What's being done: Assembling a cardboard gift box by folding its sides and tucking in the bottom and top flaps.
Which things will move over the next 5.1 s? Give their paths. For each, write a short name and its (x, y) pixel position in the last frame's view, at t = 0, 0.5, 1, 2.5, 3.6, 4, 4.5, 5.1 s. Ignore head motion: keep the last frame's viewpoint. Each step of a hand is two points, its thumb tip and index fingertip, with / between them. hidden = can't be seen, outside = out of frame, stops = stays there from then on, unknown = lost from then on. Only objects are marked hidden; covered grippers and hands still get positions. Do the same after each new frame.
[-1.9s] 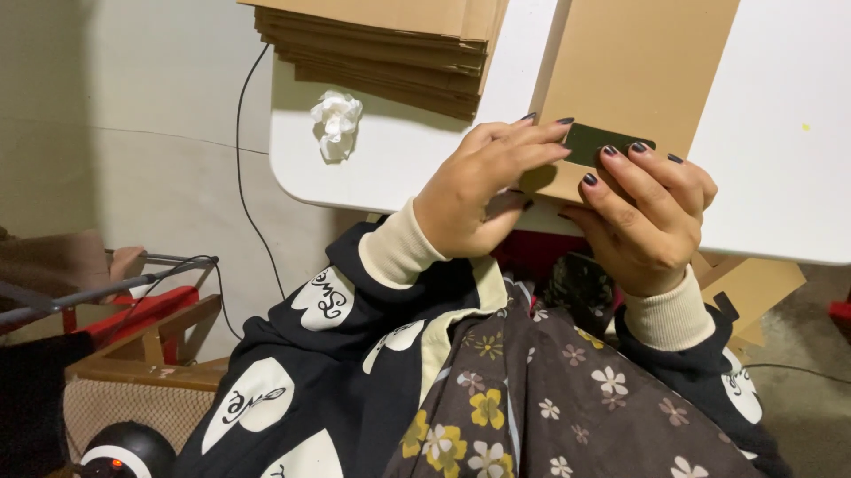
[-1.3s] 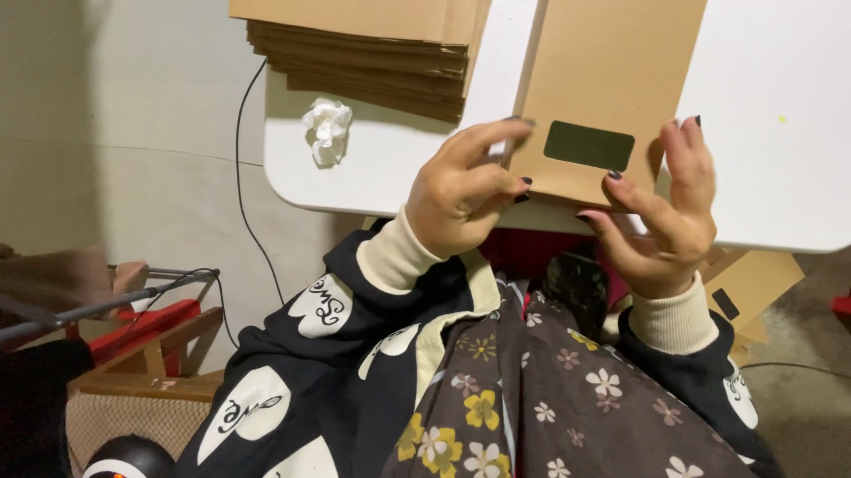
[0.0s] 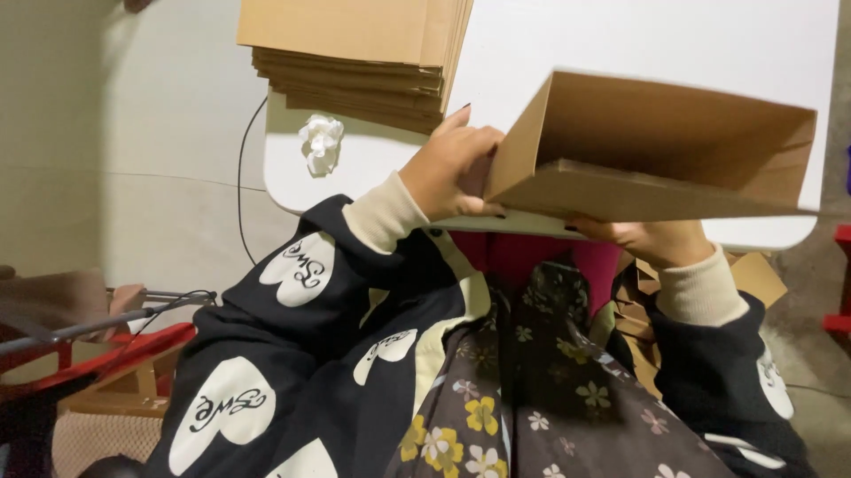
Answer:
brown cardboard gift box with window: (658, 149) (642, 151) (560, 88) (558, 113) (559, 101) (558, 92) (563, 87) (562, 86)
left hand: (507, 216)/(508, 153) (498, 206)/(494, 163) (494, 181)/(484, 126) (510, 205)/(507, 233) (509, 207)/(503, 224) (495, 219)/(499, 197) (515, 236)/(508, 203) (501, 203)/(510, 203)
right hand: (579, 224)/(589, 187) (590, 227)/(601, 193) (610, 192)/(591, 171) (596, 206)/(587, 224) (559, 222)/(563, 232) (584, 220)/(581, 198) (589, 213)/(571, 213) (609, 199)/(591, 209)

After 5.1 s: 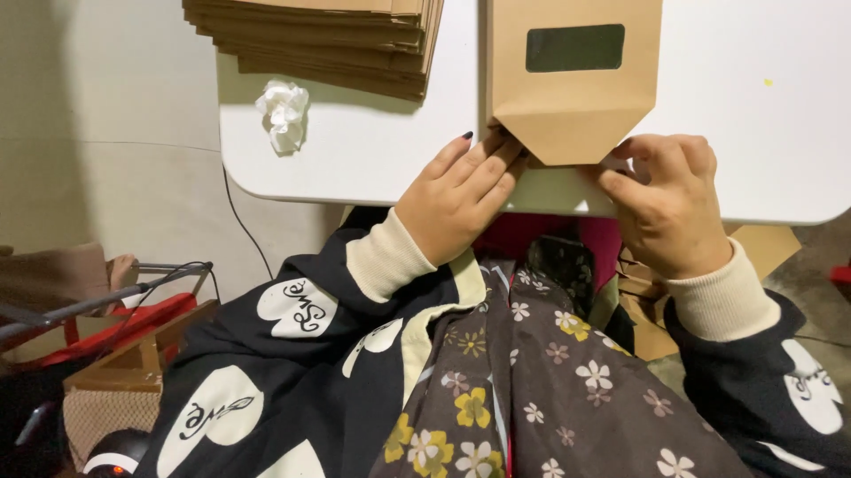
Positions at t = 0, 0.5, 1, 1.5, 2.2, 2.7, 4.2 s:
brown cardboard gift box with window: (574, 35) (573, 36) (582, 48) (585, 45) (586, 58) (586, 48) (584, 34)
left hand: (498, 182)/(509, 180) (492, 187)/(505, 182) (480, 197)/(500, 166) (482, 205)/(506, 158) (495, 220)/(496, 189) (525, 146)/(569, 107) (538, 124)/(564, 101)
right hand: (624, 173)/(602, 184) (608, 183)/(597, 187) (492, 208)/(506, 171) (503, 230)/(516, 185) (545, 232)/(545, 207) (593, 151)/(605, 126) (596, 152)/(610, 109)

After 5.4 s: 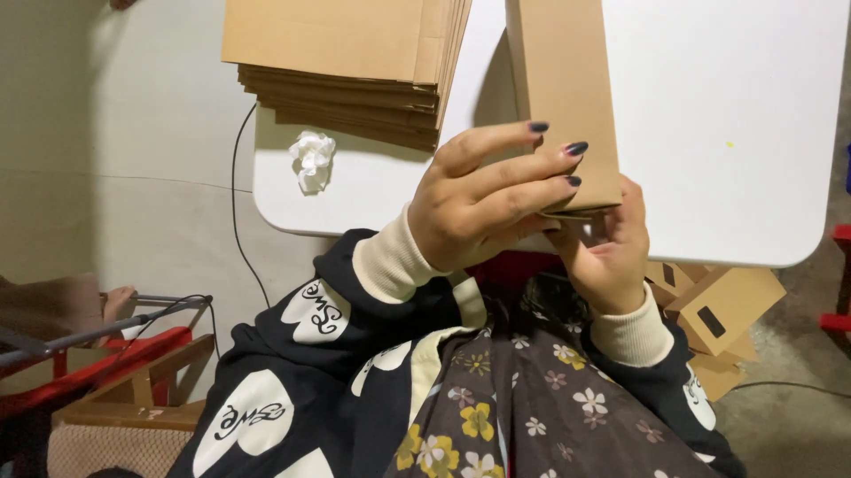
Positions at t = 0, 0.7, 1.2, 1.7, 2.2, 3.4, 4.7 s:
brown cardboard gift box with window: (565, 82) (581, 75) (592, 94) (584, 87) (576, 87) (570, 103) (572, 105)
left hand: (558, 209)/(570, 183) (562, 208)/(579, 188) (539, 216)/(574, 189) (545, 211)/(558, 192) (535, 207)/(556, 194) (481, 211)/(487, 187) (472, 191)/(477, 206)
right hand: (559, 221)/(592, 177) (576, 203)/(597, 187) (607, 235)/(623, 236) (553, 227)/(570, 208) (569, 212)/(582, 199) (593, 216)/(606, 204) (539, 223)/(549, 197)

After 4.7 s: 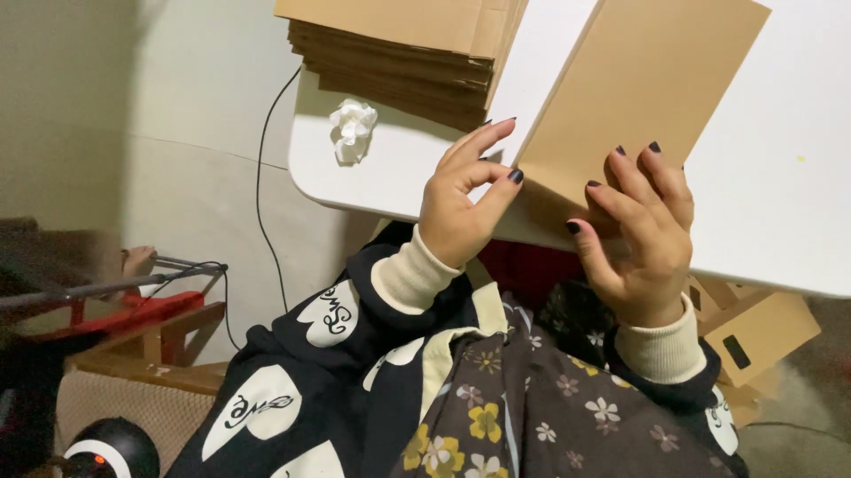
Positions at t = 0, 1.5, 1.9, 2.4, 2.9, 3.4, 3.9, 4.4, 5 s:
brown cardboard gift box with window: (636, 93) (633, 92) (634, 101) (639, 115) (618, 120) (616, 122) stops
left hand: (514, 176)/(517, 193) (517, 174)/(513, 197) (518, 175)/(510, 197) (527, 216)/(526, 217) (550, 230)/(539, 252) (548, 234)/(535, 257) (537, 206)/(534, 231) (544, 218)/(528, 241) (546, 223)/(536, 241)
right hand: (581, 217)/(596, 190) (577, 220)/(595, 194) (578, 221)/(594, 195) (665, 257)/(655, 262) (655, 239)/(640, 249) (649, 238)/(642, 253) (648, 242)/(642, 259) (646, 240)/(639, 272) (630, 242)/(618, 267)

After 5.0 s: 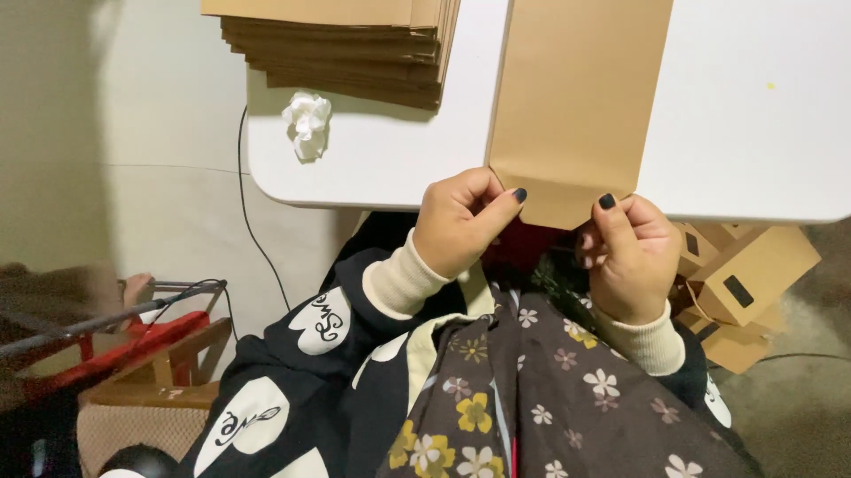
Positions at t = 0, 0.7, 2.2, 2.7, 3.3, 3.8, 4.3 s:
brown cardboard gift box with window: (578, 80) (577, 86) (577, 64) (573, 52) (556, 50) (558, 51) (558, 64)
left hand: (516, 192)/(509, 212) (520, 211)/(510, 219) (505, 192)/(531, 140) (506, 184)/(530, 147) (514, 189)/(530, 149) (507, 184)/(528, 147) (505, 186)/(526, 149)
right hand: (605, 199)/(597, 226) (582, 213)/(583, 232) (576, 211)/(601, 164) (594, 191)/(595, 173) (597, 191)/(605, 176) stops

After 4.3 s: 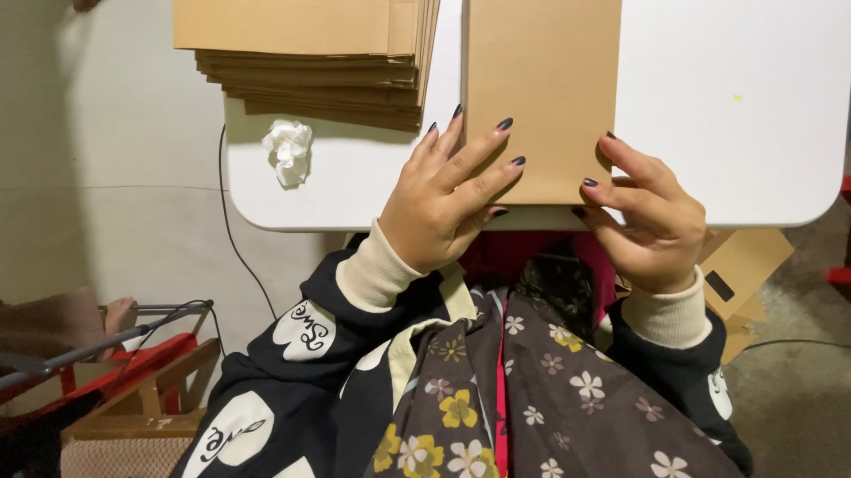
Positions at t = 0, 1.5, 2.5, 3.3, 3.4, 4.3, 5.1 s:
brown cardboard gift box with window: (543, 82) (542, 84) (545, 81) (554, 61) (550, 65) (552, 57) (545, 78)
left hand: (496, 202)/(516, 167) (470, 218)/(480, 166) (454, 193)/(477, 169) (525, 198)/(544, 164) (522, 190)/(541, 166) stops
right hand: (590, 201)/(592, 190) (593, 205)/(598, 190) (591, 201)/(597, 188) (591, 208)/(595, 199) (591, 202)/(592, 202) (615, 137)/(603, 89) (577, 212)/(571, 166)

